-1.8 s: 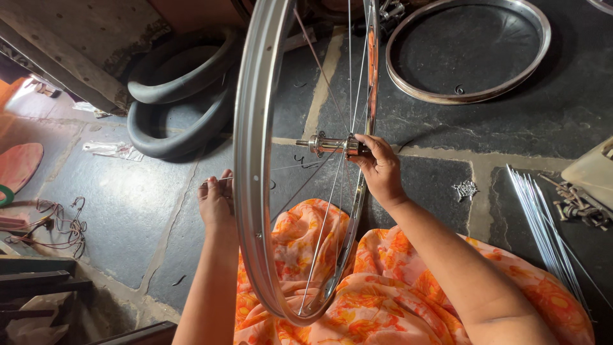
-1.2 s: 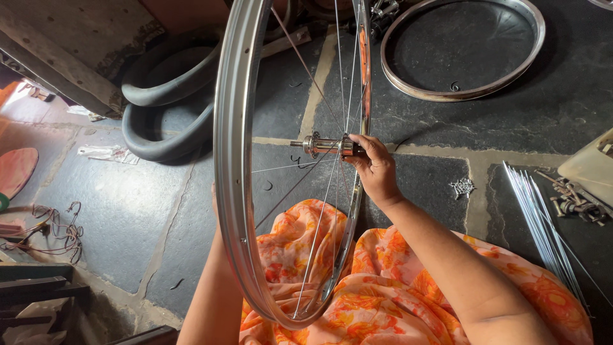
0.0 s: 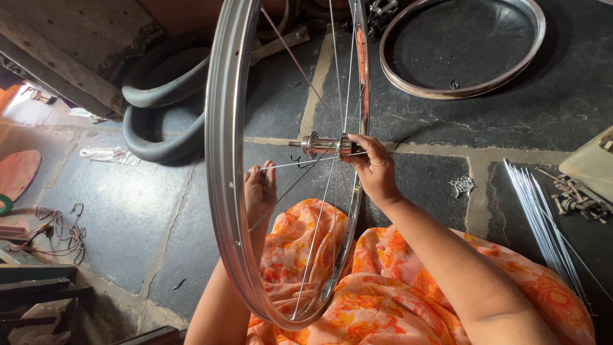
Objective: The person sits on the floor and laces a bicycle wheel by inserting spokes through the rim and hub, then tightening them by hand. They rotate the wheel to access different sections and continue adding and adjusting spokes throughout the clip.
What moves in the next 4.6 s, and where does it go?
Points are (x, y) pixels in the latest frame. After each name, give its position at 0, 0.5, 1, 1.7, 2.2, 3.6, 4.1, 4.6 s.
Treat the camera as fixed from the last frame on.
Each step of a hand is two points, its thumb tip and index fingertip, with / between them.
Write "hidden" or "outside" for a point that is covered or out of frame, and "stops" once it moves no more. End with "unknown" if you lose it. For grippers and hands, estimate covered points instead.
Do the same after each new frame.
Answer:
partly laced bicycle wheel with hub: (297, 146) (297, 146) (293, 147) (306, 143) (317, 142) (318, 138) (309, 133) (302, 130)
thin steel spoke: (311, 161) (346, 156) (401, 149) (453, 134) (431, 166) (322, 183) (291, 166) (289, 162)
left hand: (252, 166)/(256, 165) (308, 160)/(299, 157) (336, 148)/(339, 131) (335, 148)/(340, 132) (341, 144)/(344, 129) (338, 145)/(347, 127) (336, 147)/(340, 127) (329, 145)/(336, 126)
right hand: (345, 156)/(350, 135) (346, 157)/(352, 136) (345, 156)/(350, 134) (433, 135)/(424, 137) (377, 158)/(384, 154) (322, 200)/(304, 189) (317, 184)/(290, 169) (303, 197)/(289, 185)

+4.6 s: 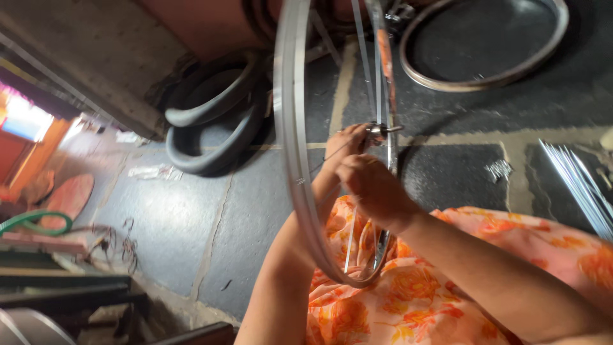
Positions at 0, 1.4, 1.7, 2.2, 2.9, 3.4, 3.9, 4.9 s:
partly laced bicycle wheel with hub: (338, 129) (345, 124) (361, 124) (374, 122) (366, 118) (387, 129) (363, 136) (356, 146)
thin steel spoke: (337, 151) (339, 138) (353, 141) hidden hidden hidden hidden hidden
left hand: (364, 141)/(370, 123) (373, 130)/(382, 120) (383, 138)/(386, 123) (389, 138)/(391, 127) (373, 129)/(371, 122) (393, 101)/(316, 7) (348, 196)/(333, 137) (338, 215)/(336, 162)
right hand: (350, 183)/(339, 171) (346, 152)/(344, 148) (353, 150)/(355, 147) (366, 137)/(381, 119) (359, 109)/(357, 109) (372, 97)/(364, 98) (388, 126)/(388, 121) (373, 167)/(375, 164)

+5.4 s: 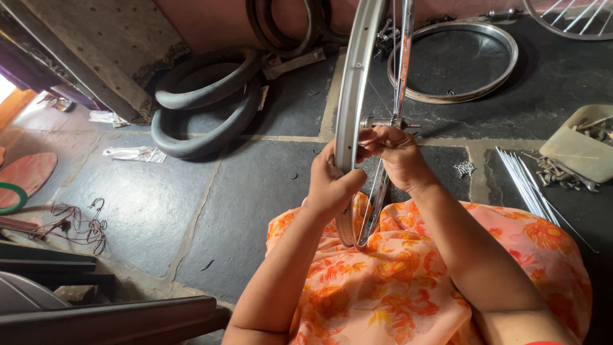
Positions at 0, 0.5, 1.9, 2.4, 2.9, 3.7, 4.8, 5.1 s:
partly laced bicycle wheel with hub: (374, 119) (377, 120) (355, 95) (354, 103) (354, 102) (357, 105) (362, 72) (373, 67)
thin steel spoke: hidden hidden (339, 115) (338, 130) (337, 131) (342, 131) (345, 115) (356, 107)
left hand: (359, 171)/(367, 133) (369, 172)/(377, 149) (288, 136)/(286, 127) (286, 160)/(284, 150) (290, 163)/(288, 153) (296, 163)/(294, 153) (283, 157)/(272, 145) (292, 154)/(287, 140)
right hand: (369, 145)/(368, 144) (376, 149)/(378, 148) (382, 139)/(382, 130) (376, 152)/(376, 129) (370, 158)/(373, 128) (368, 160)/(374, 124) (402, 128)/(404, 107) (497, 107)/(495, 109)

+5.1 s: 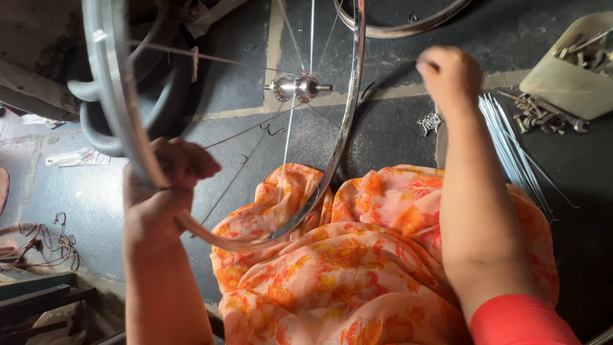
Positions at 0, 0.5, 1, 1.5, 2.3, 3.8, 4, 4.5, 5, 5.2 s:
partly laced bicycle wheel with hub: (249, 88) (232, 109) (212, 146) (195, 221) (297, 118) (309, 115) (310, 113) (299, 126) stops
small metal spoke nipple: hidden hidden (406, 111) hidden hidden hidden (361, 155) (328, 156) (329, 148) (330, 146)
left hand: (179, 201)/(174, 187) (198, 204)/(197, 181) (233, 204)/(237, 188) (263, 277)/(255, 249) (330, 137)/(337, 133) (341, 137)/(348, 131) (344, 136)/(351, 129) (341, 137)/(347, 129) (343, 134)/(350, 128) (344, 133)/(352, 127)
right hand: (420, 69)/(419, 71) (413, 123)/(416, 116) (395, 104)/(397, 104) (301, 338)/(304, 332) (357, 205)/(357, 201) (375, 188)/(376, 186) (366, 159)/(363, 154) (334, 157)/(327, 155) stops

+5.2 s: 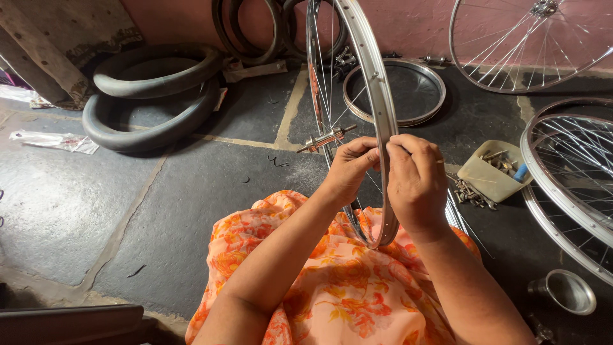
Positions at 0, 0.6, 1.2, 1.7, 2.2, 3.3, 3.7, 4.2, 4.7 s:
partly laced bicycle wheel with hub: (351, 127) (352, 126) (350, 126) (342, 129) (349, 129) (357, 120) stops
left hand: (380, 151)/(387, 148) (382, 150)/(388, 145) (377, 148)/(387, 147) (366, 155)/(374, 152) (374, 157)/(381, 148) (379, 154)/(388, 150) (379, 152)/(386, 153) (377, 155)/(385, 156) (379, 150)/(383, 148)
right hand: (389, 151)/(389, 143) (390, 156)/(389, 146) (397, 179)/(416, 149) (404, 180)/(411, 155) (365, 207)/(396, 168) (380, 209)/(411, 160) (380, 207)/(411, 160) (379, 211)/(405, 168) (380, 208)/(411, 165)

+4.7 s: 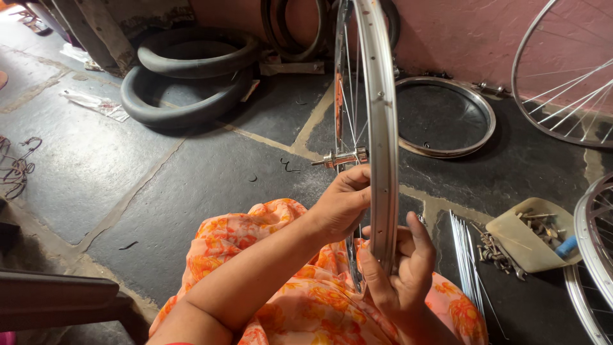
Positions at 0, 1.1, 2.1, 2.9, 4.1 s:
partly laced bicycle wheel with hub: (364, 147) (369, 144) (376, 145) (372, 148) (346, 156)
left hand: (379, 188)/(386, 185) (382, 183)/(393, 183) (383, 178)/(392, 182) (382, 184)/(390, 187) (377, 173)/(387, 168)
right hand: (367, 254)/(414, 214) (371, 250)/(416, 211) (373, 247)/(413, 210) (371, 251)/(409, 214) (377, 184)/(372, 166)

